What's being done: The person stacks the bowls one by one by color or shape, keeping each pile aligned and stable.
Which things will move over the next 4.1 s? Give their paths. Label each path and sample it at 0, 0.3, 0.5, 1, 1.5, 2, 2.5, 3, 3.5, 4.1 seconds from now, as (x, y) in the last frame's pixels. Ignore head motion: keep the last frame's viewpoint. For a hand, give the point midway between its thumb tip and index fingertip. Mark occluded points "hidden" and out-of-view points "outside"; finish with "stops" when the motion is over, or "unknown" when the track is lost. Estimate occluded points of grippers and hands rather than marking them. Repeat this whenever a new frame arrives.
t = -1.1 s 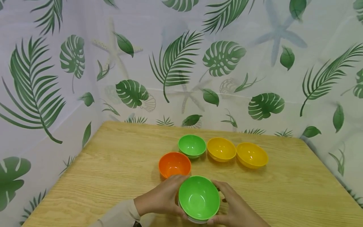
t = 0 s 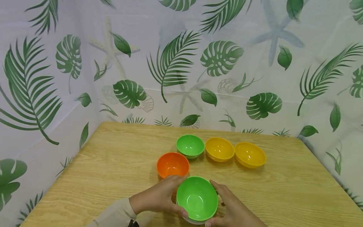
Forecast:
right hand: (210, 190) (213, 176) (217, 167) (217, 153) (218, 150) (216, 152) (217, 152) (217, 153) (218, 155) (218, 157)

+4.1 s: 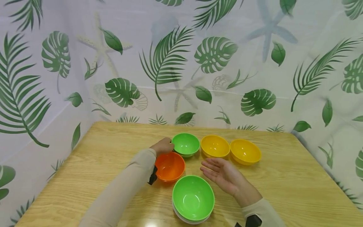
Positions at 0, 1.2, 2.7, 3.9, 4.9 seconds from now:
green plastic bowl: (185, 144) (182, 141) (195, 142) (208, 143) (207, 157)
left hand: (180, 143) (176, 137) (188, 135) (200, 139) (199, 149)
right hand: (214, 155) (214, 154) (212, 148) (219, 147) (219, 158)

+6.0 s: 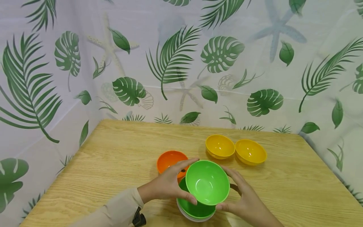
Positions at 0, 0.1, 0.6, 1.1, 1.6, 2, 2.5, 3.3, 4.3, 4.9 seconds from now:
green plastic bowl: (208, 182) (207, 184) (205, 188) stops
left hand: (203, 172) (203, 173) (201, 177) (199, 179) (200, 178) (199, 178) (200, 176) (181, 149) (161, 149) (166, 152)
right hand: (219, 179) (219, 179) (217, 182) (215, 183) (215, 181) (215, 181) (217, 176) (229, 143) (215, 144) unknown

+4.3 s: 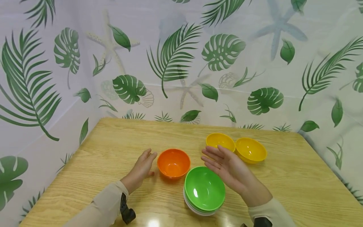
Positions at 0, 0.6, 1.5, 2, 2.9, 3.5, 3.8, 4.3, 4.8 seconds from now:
orange plastic bowl: (174, 164) (174, 164) (174, 163) (170, 155) (174, 152) (177, 150) (177, 149) (181, 148) (187, 149)
left hand: (161, 148) (166, 151) (169, 152) (166, 148) (169, 145) (170, 142) (170, 140) (172, 138) (180, 142)

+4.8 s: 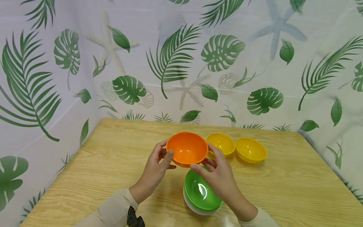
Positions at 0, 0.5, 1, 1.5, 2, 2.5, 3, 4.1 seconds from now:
orange plastic bowl: (187, 149) (195, 151) (201, 160) (207, 167) (211, 172) (209, 179) (207, 185) (206, 187)
left hand: (180, 142) (186, 147) (193, 153) (198, 157) (203, 162) (204, 169) (201, 174) (201, 177)
right hand: (202, 149) (210, 151) (215, 158) (221, 163) (224, 167) (221, 174) (219, 179) (218, 181)

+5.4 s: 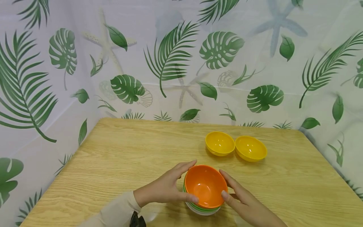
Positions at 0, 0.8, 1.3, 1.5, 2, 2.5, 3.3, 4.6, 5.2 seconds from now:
yellow plastic bowl: (220, 143) (220, 143) (220, 143) (220, 143) (220, 143) (221, 144) (218, 147) (209, 147) (206, 148)
left hand: (202, 172) (202, 132) (199, 125) (201, 128) (202, 133) (200, 137) stops
right hand: (221, 174) (234, 159) (238, 152) (239, 151) (233, 147) (230, 148) (227, 149) (221, 148) (218, 148)

